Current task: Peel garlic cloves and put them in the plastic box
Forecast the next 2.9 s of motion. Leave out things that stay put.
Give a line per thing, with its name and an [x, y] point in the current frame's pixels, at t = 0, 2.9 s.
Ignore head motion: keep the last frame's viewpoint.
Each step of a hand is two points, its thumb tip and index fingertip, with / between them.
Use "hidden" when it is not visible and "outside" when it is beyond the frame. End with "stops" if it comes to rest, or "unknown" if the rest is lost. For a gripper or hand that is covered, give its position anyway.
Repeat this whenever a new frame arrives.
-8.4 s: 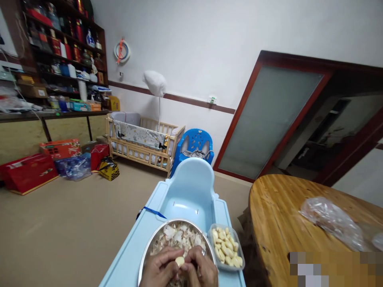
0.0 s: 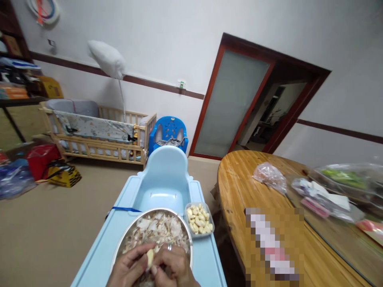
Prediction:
pale garlic clove: [150, 257] [154, 249]
right hand: [161, 264]/[160, 259] [169, 247]/[162, 247]

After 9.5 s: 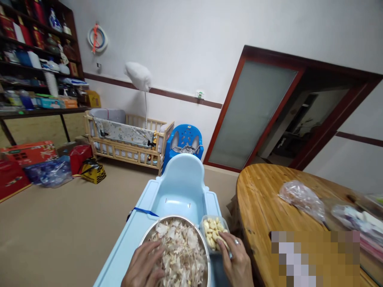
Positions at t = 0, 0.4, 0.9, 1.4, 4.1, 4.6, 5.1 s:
left hand: [157, 265]/[163, 248] [168, 273]/[182, 243] [171, 264]/[179, 254] [169, 265]/[176, 249] [167, 251]/[171, 239] unknown
right hand: [221, 240]/[218, 233] [201, 251]/[196, 245] [187, 236]/[179, 229] [178, 247]/[171, 244] [174, 228]/[168, 229] unknown

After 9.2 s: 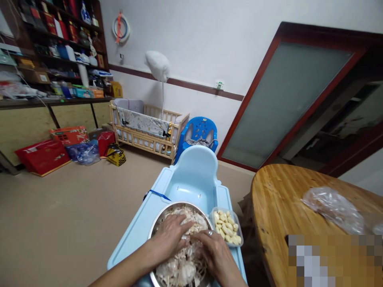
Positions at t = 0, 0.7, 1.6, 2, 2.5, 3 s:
left hand: [182, 242]/[194, 223] [179, 233]/[191, 220] stops
right hand: [204, 249]/[191, 238] [198, 249]/[192, 253] [195, 244]/[188, 244] [202, 248]/[194, 247] [202, 260]/[191, 250] [203, 266]/[191, 248]

